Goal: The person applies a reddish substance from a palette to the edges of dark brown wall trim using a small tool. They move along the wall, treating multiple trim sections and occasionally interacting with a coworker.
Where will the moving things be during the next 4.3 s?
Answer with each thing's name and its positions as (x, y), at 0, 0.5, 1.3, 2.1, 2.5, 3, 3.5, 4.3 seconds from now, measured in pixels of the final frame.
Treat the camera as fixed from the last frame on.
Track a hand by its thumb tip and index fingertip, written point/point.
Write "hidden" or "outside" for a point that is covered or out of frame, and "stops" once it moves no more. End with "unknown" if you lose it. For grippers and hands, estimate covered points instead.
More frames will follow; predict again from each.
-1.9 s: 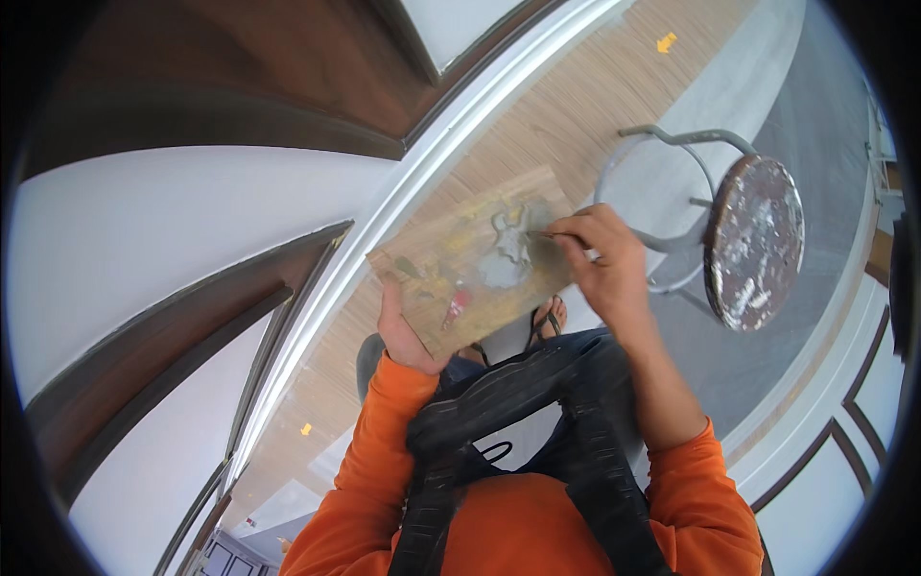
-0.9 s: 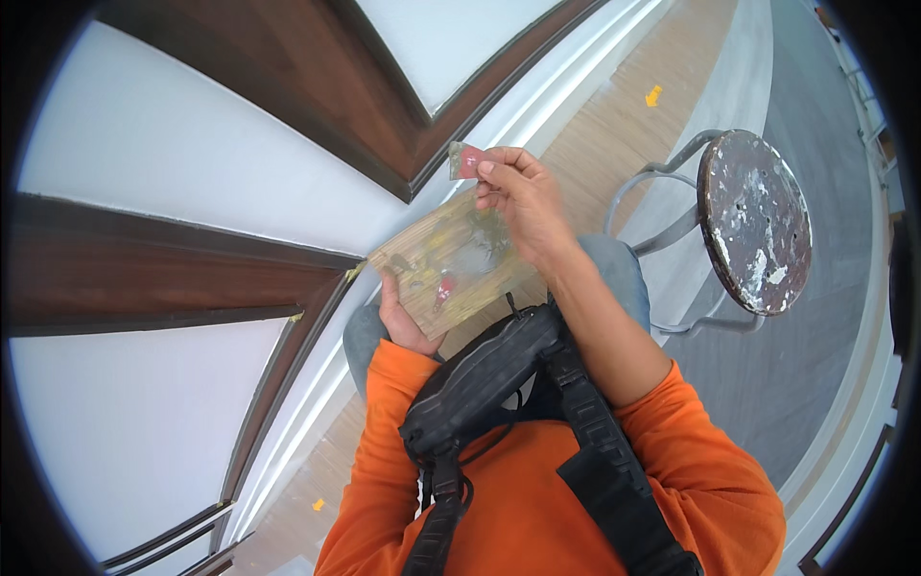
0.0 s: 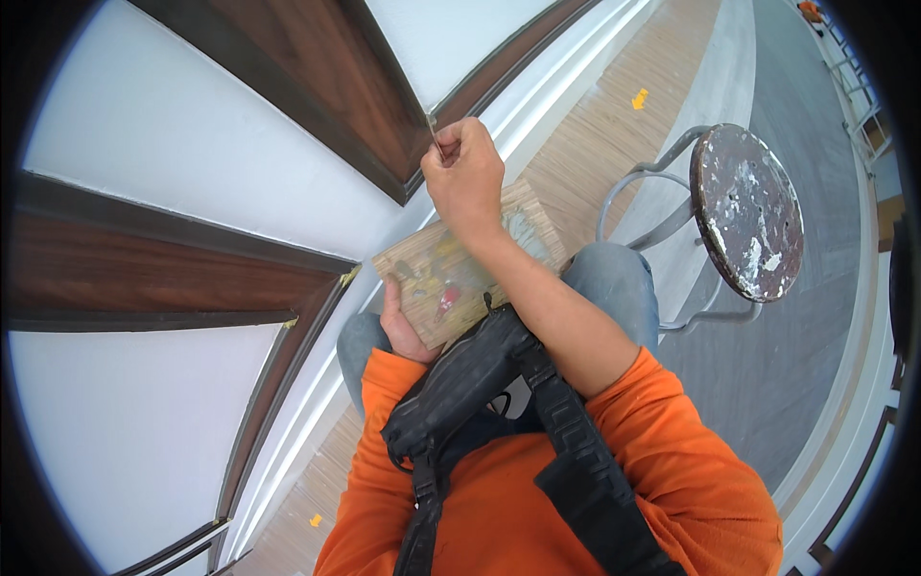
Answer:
small red scraper: (435, 135) (453, 128) (434, 133) (441, 127) (447, 126) (448, 128) (445, 122) (442, 135)
right hand: (435, 149)/(446, 142) (459, 134)/(467, 135) (430, 143)/(444, 146) (451, 139)/(452, 127) (454, 138)/(454, 123) (453, 141)/(452, 126) (451, 129)/(445, 119) (449, 148)/(454, 137)

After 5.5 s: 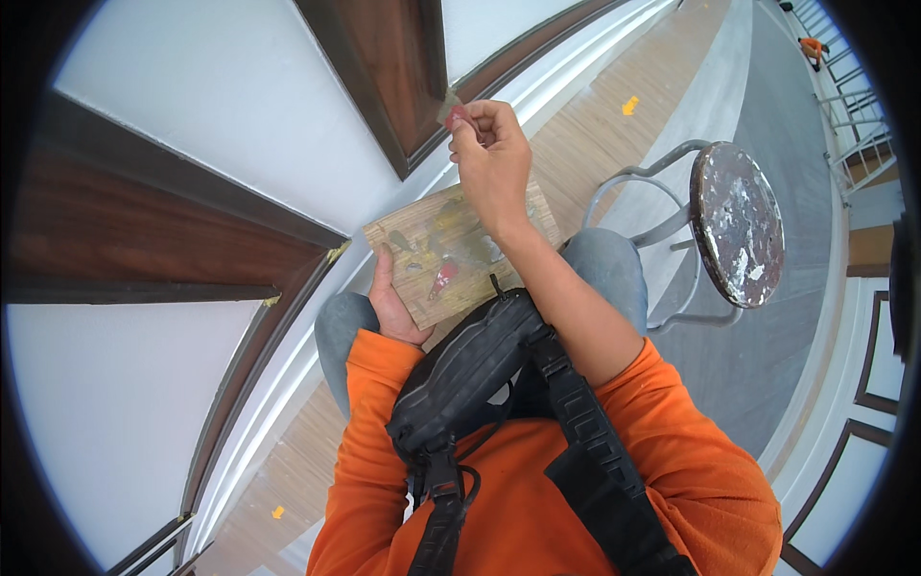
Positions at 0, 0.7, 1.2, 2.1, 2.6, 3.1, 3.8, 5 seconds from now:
wooden palette board with putty: (455, 248) (451, 248) (452, 245) (382, 315) (389, 313) (372, 327) (378, 335) (383, 331)
small red scraper: (453, 112) (471, 107) (479, 98) (467, 97) (458, 94) (464, 115) (451, 130) (467, 98)
left hand: (380, 246)/(423, 228) (385, 245)/(427, 228) (380, 246)/(418, 227) (294, 363)/(318, 326) (300, 356)/(325, 321) (286, 385)/(306, 347) (291, 382)/(316, 341) (289, 383)/(311, 336)
right hand: (462, 120)/(467, 118) (474, 122)/(483, 114) (477, 106)/(481, 95) (470, 105)/(468, 97) (467, 95)/(460, 88) (462, 127)/(471, 115) (463, 131)/(458, 135) (471, 105)/(474, 101)

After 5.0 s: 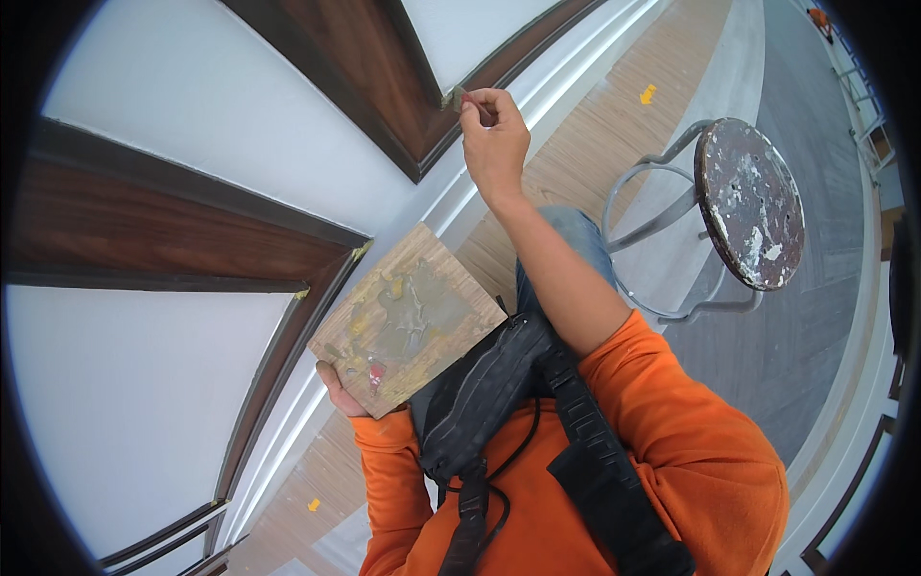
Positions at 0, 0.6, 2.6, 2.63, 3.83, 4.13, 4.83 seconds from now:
wooden palette board with putty: (406, 320) (405, 320) (405, 303) (405, 303) (386, 356) stops
small red scraper: (463, 101) (456, 104) (439, 222) (439, 223) (436, 175) (426, 173) (441, 167)
left hand: (318, 366)/(339, 325) (319, 365)/(344, 329) (336, 349)/(357, 313) (336, 349)/(356, 313) (316, 409)/(331, 374) stops
right hand: (468, 106)/(471, 102) (461, 116)/(463, 108) (450, 221)/(447, 213) (448, 223)/(444, 214) (437, 182)/(444, 176) (427, 183)/(433, 176) (447, 174)/(444, 166)

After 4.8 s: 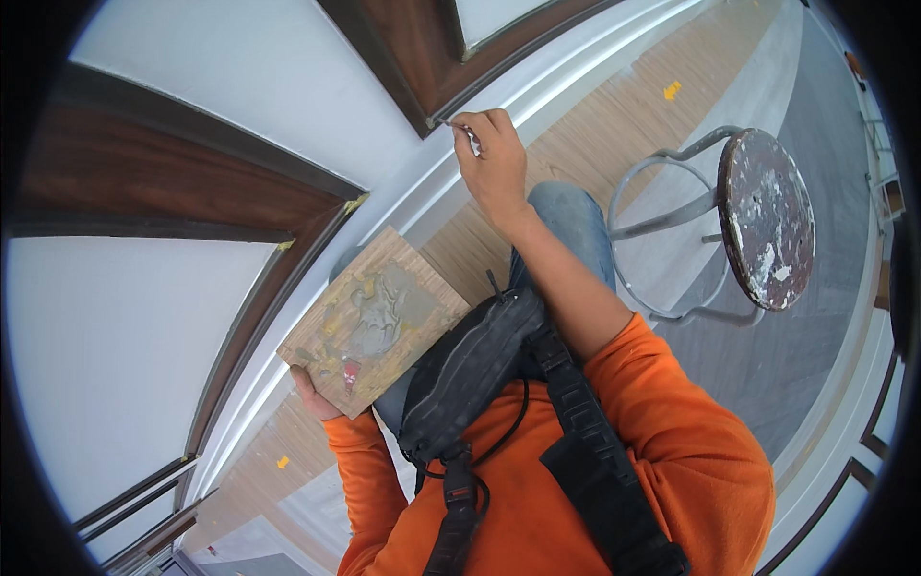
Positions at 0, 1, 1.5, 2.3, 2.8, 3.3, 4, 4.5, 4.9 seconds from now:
small red scraper: (455, 125) (425, 147) (444, 130) (433, 142) (436, 136) (435, 146) (432, 132) (436, 134) (415, 145)
right hand: (459, 133)/(458, 124) (423, 151)/(437, 148) (444, 142)/(451, 140) (432, 146)/(443, 151) (433, 143)/(443, 150) (438, 153)/(446, 155) (425, 139)/(437, 140) (438, 142)/(449, 146) (427, 157)/(433, 152)

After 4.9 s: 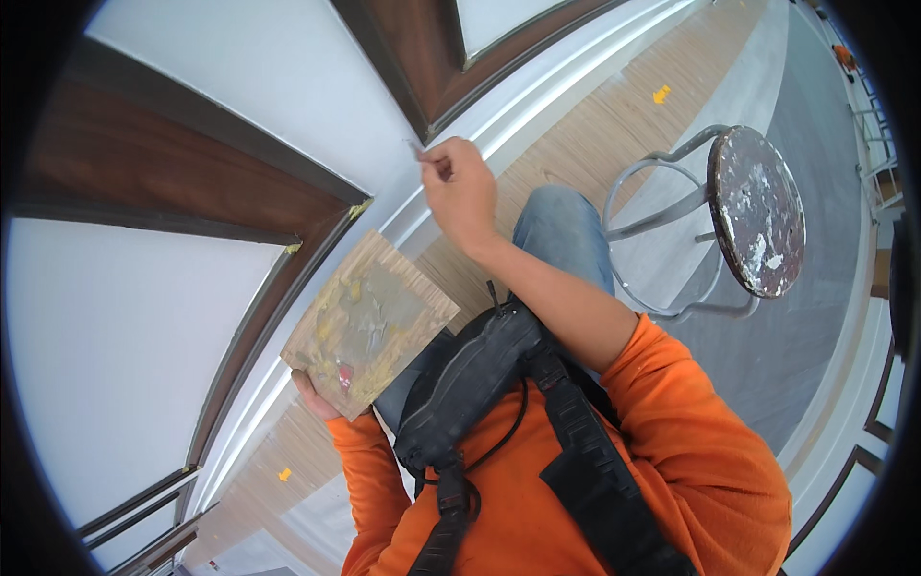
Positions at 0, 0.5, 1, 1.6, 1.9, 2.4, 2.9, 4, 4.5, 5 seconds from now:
wooden palette board with putty: (368, 323) (371, 324) (369, 324) (366, 289) (406, 266) (449, 294) (896, 263) hidden hidden hidden
small red scraper: (419, 151) (437, 133) (437, 142) (521, 139) (530, 193) (572, 349) (733, 516) hidden hidden hidden
left hand: (293, 373)/(312, 332) (295, 370)/(311, 332) (294, 368)/(313, 332) (295, 328)/(302, 295) (303, 273)/(336, 240) (188, 234)/(306, 206) unknown
right hand: (430, 162)/(436, 158) (449, 137)/(447, 133) (445, 142)/(444, 141) (524, 143)/(525, 145) (533, 199)/(534, 197) (578, 354)/(579, 352) (744, 504)/(737, 510) unknown

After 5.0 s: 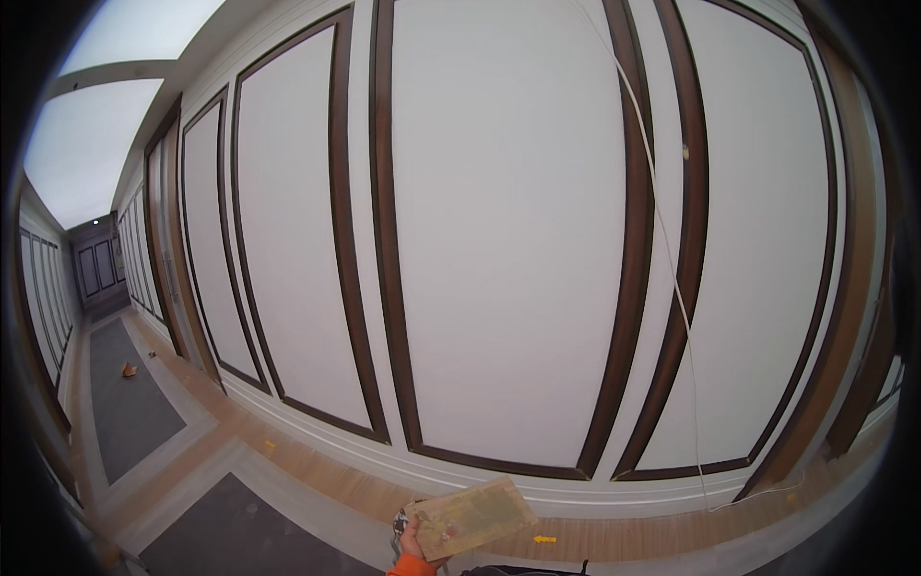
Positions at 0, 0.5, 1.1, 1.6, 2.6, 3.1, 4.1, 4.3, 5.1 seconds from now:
wooden palette board with putty: (471, 518) (369, 519) (303, 506) (283, 510) (317, 386) (311, 324) (296, 220) (291, 226) (294, 230)
small red scraper: hidden hidden outside outside (392, 419) (452, 445) (358, 196) (326, 205) (317, 205)
left hand: (407, 516)/(436, 508) (311, 530)/(327, 521) (257, 510)/(270, 508) (240, 514)/(253, 512) (278, 385)/(291, 385) (266, 320)/(284, 321) (253, 225)/(282, 225) (253, 228)/(279, 230) (255, 232)/(281, 233)
right hand: (557, 525)/(556, 531) outside outside outside (395, 424)/(398, 426) (452, 442)/(458, 447) (363, 196)/(362, 194) (333, 203)/(331, 201) (320, 204)/(317, 205)

